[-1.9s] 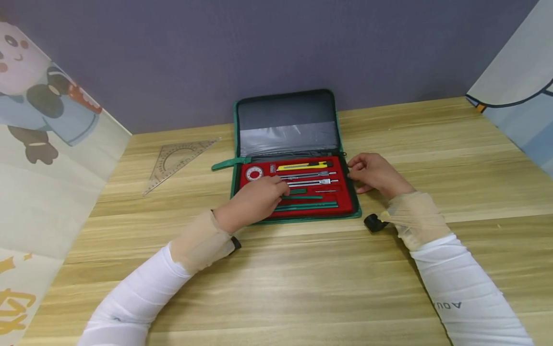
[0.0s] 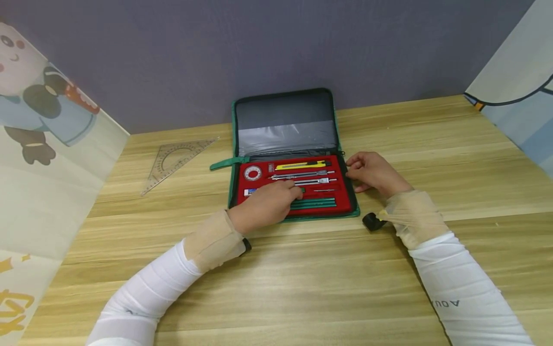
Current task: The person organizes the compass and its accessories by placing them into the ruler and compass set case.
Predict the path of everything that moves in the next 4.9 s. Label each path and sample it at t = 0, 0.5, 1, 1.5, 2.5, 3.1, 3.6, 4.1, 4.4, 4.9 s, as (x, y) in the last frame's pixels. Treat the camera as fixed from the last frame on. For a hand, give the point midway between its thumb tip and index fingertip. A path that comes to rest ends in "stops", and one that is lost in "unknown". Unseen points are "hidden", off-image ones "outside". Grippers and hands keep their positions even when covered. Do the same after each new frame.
left hand: (299, 203) (291, 199) (251, 177) (204, 162) (164, 166) (163, 163) (167, 177) (164, 176) (158, 164) (153, 157)

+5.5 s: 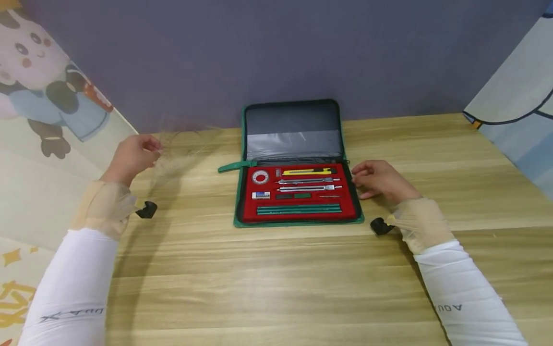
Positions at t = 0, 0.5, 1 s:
clear plastic triangle ruler: (182, 145) (191, 119) (228, 109)
left hand: (161, 149) (174, 137) (211, 134)
right hand: (358, 176) (359, 161) (348, 140)

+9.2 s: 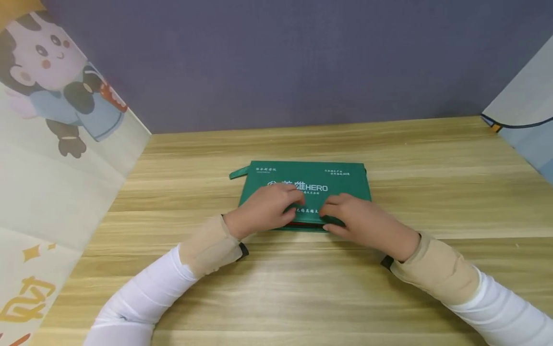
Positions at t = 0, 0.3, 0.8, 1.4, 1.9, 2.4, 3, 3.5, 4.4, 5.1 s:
left hand: (300, 209) (300, 208) (308, 203) (311, 200) stops
right hand: (326, 226) (327, 229) (331, 219) (367, 159) (363, 158) (364, 158) (367, 161) (374, 168) (385, 206) (381, 228)

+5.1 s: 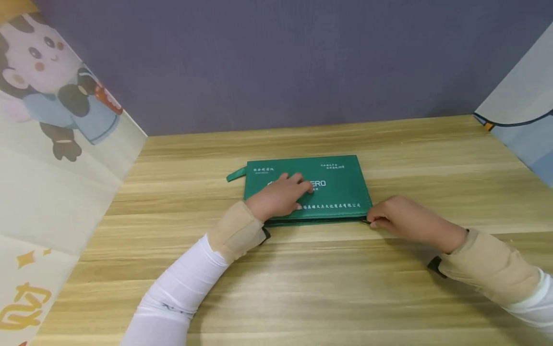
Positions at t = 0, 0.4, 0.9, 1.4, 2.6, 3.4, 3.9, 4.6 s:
left hand: (311, 202) (310, 202) (310, 201) (310, 201) (308, 203) (314, 210) (322, 202) (324, 201)
right hand: (379, 229) (358, 231) (326, 230) (314, 229) (340, 212) (359, 189) (361, 181) (364, 206)

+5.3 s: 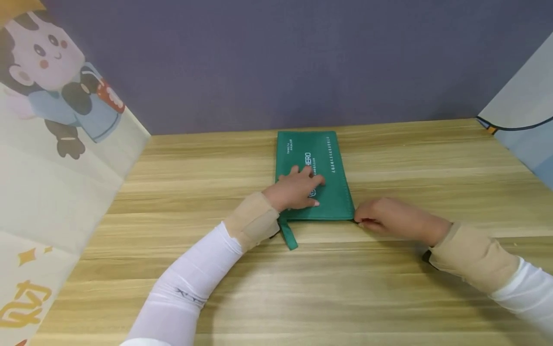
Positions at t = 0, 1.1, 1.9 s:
right hand: (365, 226) (309, 233) unknown

